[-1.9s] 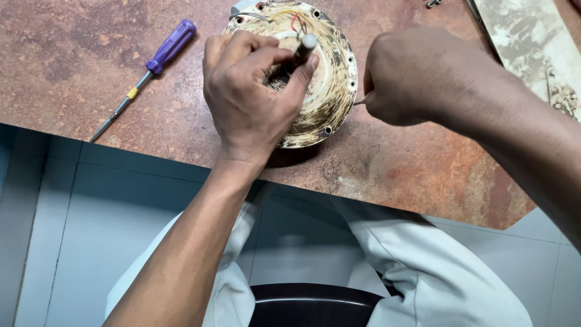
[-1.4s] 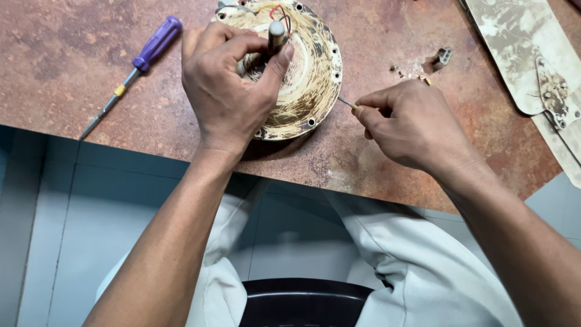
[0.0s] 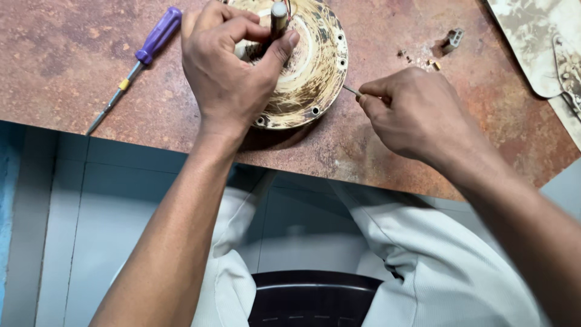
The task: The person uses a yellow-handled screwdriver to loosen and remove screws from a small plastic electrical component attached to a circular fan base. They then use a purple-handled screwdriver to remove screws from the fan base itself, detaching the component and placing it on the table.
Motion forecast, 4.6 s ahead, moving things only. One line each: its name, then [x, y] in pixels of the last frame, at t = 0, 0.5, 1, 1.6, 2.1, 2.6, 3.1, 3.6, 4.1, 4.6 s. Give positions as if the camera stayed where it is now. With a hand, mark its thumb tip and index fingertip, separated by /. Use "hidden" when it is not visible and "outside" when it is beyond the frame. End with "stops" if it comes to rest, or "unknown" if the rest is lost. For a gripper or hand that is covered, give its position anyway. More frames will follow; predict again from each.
yellow-handled screwdriver: [360, 94] [394, 101] [399, 89] [351, 83] [342, 90] [379, 90] [395, 73] [383, 77] [368, 80] [368, 81]
round cream fan base with shaft and wires: [277, 58] [278, 54] [277, 54] [274, 52] [265, 56] [259, 54] [263, 55] [267, 57] [268, 61] [269, 63]
left hand: [294, 38]/[268, 42] [295, 42]/[264, 44] [297, 42]/[265, 39] [293, 41]/[267, 39] [290, 41]/[263, 44] [277, 41]/[253, 42] [281, 44]/[256, 41] [283, 42]/[257, 43] stops
right hand: [367, 95]/[357, 97] [378, 105]/[383, 91] [377, 89]/[383, 82] [365, 79]/[377, 85] [357, 88]/[365, 101] [371, 97]/[376, 81] [389, 58]/[395, 58] [365, 72]/[381, 68] [344, 79]/[363, 71] [345, 73]/[361, 70]

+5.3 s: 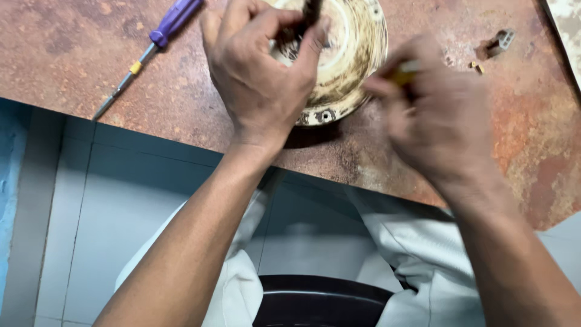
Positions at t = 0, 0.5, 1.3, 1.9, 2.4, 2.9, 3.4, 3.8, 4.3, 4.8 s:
yellow-handled screwdriver: [398, 78] [446, 83] [423, 76] [457, 78] [444, 79] [428, 74] [402, 85] [438, 79] [438, 83] [441, 94]
round cream fan base with shaft and wires: [310, 50] [308, 53] [305, 46] [306, 48] [305, 43] [304, 41] [308, 38] [306, 33] [311, 36] [313, 44]
left hand: [325, 29]/[295, 35] [333, 36]/[295, 35] [329, 33]/[298, 34] [330, 32]/[294, 34] [332, 33]/[296, 32] [336, 33]/[299, 36] [338, 28]/[297, 33] [334, 23]/[297, 30] [324, 34]/[300, 26] [324, 43]/[303, 33]
right hand: [376, 74]/[397, 71] [450, 65]/[466, 58] [400, 71]/[422, 58] [442, 65]/[472, 52] [424, 71]/[457, 59] [403, 77]/[433, 62] [379, 81]/[395, 72] [408, 78]/[441, 63] [414, 85]/[445, 68] [416, 101]/[449, 78]

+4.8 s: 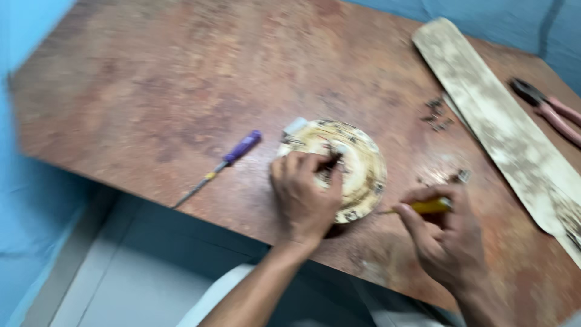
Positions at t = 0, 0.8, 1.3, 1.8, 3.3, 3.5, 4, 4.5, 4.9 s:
yellow-handled screwdriver: [419, 208] [394, 192] [391, 197] [390, 198] [430, 190] [420, 186] [422, 186] [421, 188] [411, 186]
round cream fan base with shaft and wires: [332, 171] [348, 191] [348, 191] [347, 187] [327, 175] stops
left hand: [339, 171]/[325, 164] [343, 183]/[327, 176] [345, 183]/[329, 179] [348, 183]/[332, 177] [338, 170]/[313, 161] [338, 169]/[315, 162] [341, 171]/[319, 163] [341, 171]/[319, 165] [342, 171]/[319, 168]
right hand: [404, 211]/[423, 198] [377, 192]/[384, 170] [374, 196]/[380, 175] [373, 196]/[378, 176] [426, 179]/[436, 183] [417, 179]/[423, 180] [425, 177]/[424, 179] [416, 182]/[423, 181] [395, 184]/[410, 180]

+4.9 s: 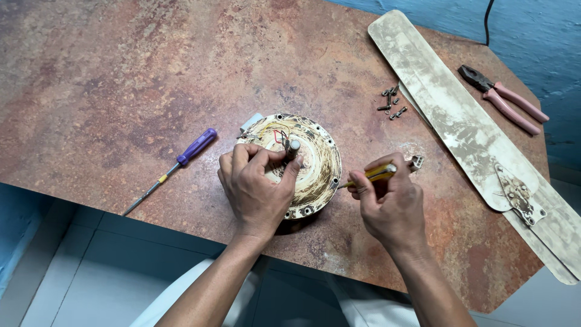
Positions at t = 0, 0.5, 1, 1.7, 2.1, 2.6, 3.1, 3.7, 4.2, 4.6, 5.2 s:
yellow-handled screwdriver: [372, 175] [375, 176] [379, 186] [359, 182] [383, 177] [385, 181] [367, 177] [383, 176] [369, 177] [382, 177] [370, 179]
right hand: [356, 174]/[371, 169] [363, 173]/[374, 171] [375, 179]/[379, 178] [342, 180]/[360, 172] [380, 168]/[383, 166] [377, 176]/[384, 172] [350, 179]/[365, 172] [376, 169]/[384, 165] [351, 177]/[367, 171] [377, 171]/[385, 168] [352, 177]/[366, 171]

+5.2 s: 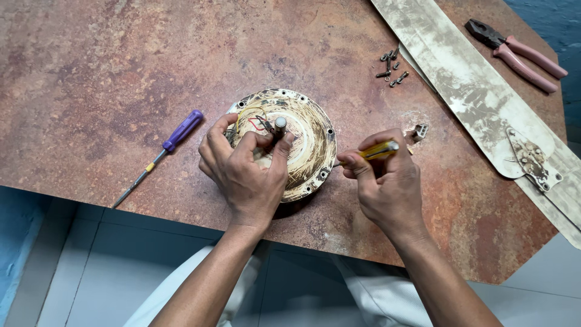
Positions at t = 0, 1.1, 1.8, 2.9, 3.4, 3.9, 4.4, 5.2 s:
yellow-handled screwdriver: [369, 154] [386, 150] [391, 149] [392, 149] [384, 152] [366, 152] [396, 153] [388, 152]
left hand: [294, 138]/[269, 151] [292, 142]/[269, 145] [290, 142]/[269, 153] [293, 143]/[269, 153] [294, 147]/[274, 157] [294, 144]/[277, 156] [295, 147]/[275, 155] [303, 146]/[218, 92]
right hand: [349, 154]/[364, 146] [374, 145]/[385, 140] [382, 140]/[389, 135] [377, 143]/[386, 138] [374, 146]/[384, 140] [347, 153]/[360, 146] [386, 146]/[397, 139] [378, 146]/[388, 140]

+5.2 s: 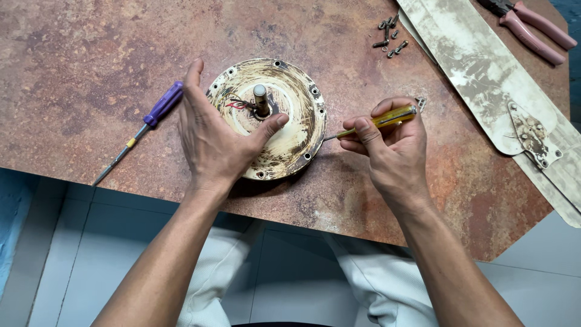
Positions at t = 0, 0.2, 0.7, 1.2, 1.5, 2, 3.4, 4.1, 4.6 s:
yellow-handled screwdriver: [372, 124] [371, 124] [359, 122] [364, 124] [365, 124] [350, 150] [380, 124] [396, 126] [381, 137]
round cream fan base with shaft and wires: [266, 118] [266, 119] [266, 118] [271, 119] [271, 120] [269, 116] [272, 116] [271, 117] [280, 141]
left hand: [285, 119]/[193, 61] [284, 117]/[194, 63] [285, 115]/[201, 64] [287, 117]/[200, 58] [288, 120]/[202, 59] [287, 117]/[199, 57] [270, 115]/[251, 112] [277, 107]/[262, 97] [283, 133]/[279, 126]
right hand: [362, 118]/[373, 111] [360, 119]/[374, 113] [341, 119]/[353, 112] [348, 119]/[356, 115] [352, 120]/[360, 114] [329, 145]/[341, 140] [368, 117]/[379, 111] [380, 122]/[387, 119] [369, 134]/[382, 123]

